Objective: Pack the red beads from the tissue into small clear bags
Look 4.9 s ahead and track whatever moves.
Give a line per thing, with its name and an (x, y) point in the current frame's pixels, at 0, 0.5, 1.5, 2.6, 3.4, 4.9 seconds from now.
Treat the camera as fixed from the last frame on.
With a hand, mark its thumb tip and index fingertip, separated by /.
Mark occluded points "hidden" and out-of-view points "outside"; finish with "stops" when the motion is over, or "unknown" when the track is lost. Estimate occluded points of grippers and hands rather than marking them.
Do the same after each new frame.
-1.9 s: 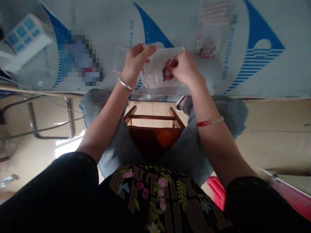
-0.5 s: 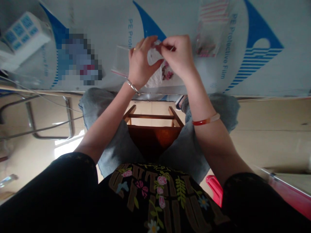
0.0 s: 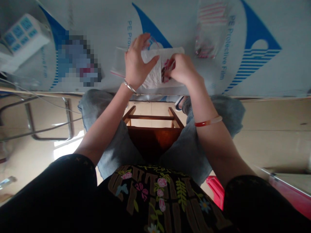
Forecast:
right hand: (167, 75)/(168, 69) (165, 70)/(169, 69) (162, 68)/(163, 69) (155, 65)/(160, 60) (153, 70)/(151, 63) (158, 75)/(159, 66)

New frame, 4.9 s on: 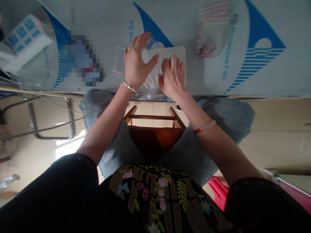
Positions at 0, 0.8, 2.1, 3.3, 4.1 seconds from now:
small clear zip bag: (150, 49) (149, 49) (151, 51) (153, 55) (154, 56)
left hand: (156, 60)/(157, 34) (154, 60)/(155, 37) (157, 61)/(157, 38) (159, 65)/(158, 45) (159, 67)/(160, 46)
right hand: (159, 75)/(160, 66) (161, 79)/(162, 77) (171, 75)/(172, 61) unknown

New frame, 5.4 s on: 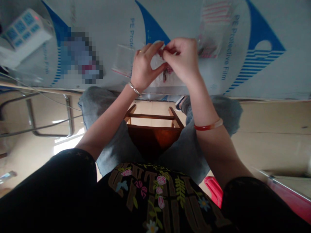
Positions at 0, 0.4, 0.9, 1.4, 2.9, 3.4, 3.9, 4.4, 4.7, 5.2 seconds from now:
small clear zip bag: (156, 58) (154, 57) (156, 53) (159, 58) (157, 49) (158, 54) (155, 53) (157, 50) (156, 57) (159, 57)
left hand: (165, 66)/(172, 44) (165, 61)/(167, 43) (167, 51)/(159, 42) (154, 31)/(157, 52) (151, 24)/(155, 41) (155, 27)/(154, 44) (147, 22)/(145, 35) (155, 23)/(150, 39) (161, 40)/(160, 39) (164, 47)/(156, 58)
right hand: (161, 52)/(164, 55) (156, 52)/(163, 56) (166, 43)/(164, 46) (168, 42)/(167, 45) (165, 33)/(166, 43) (167, 32)/(170, 40) (166, 25)/(164, 37) (168, 14)/(167, 29) (159, 34)/(161, 45) (165, 41)/(164, 51)

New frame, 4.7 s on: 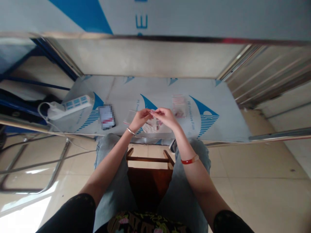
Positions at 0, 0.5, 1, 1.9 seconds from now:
left hand: (154, 114)/(153, 113) (155, 116)/(152, 120) (153, 112)/(152, 115) (155, 116)/(154, 121)
right hand: (153, 113)/(154, 115) (155, 114)/(156, 117) (155, 115)/(154, 116) (155, 119)/(158, 123)

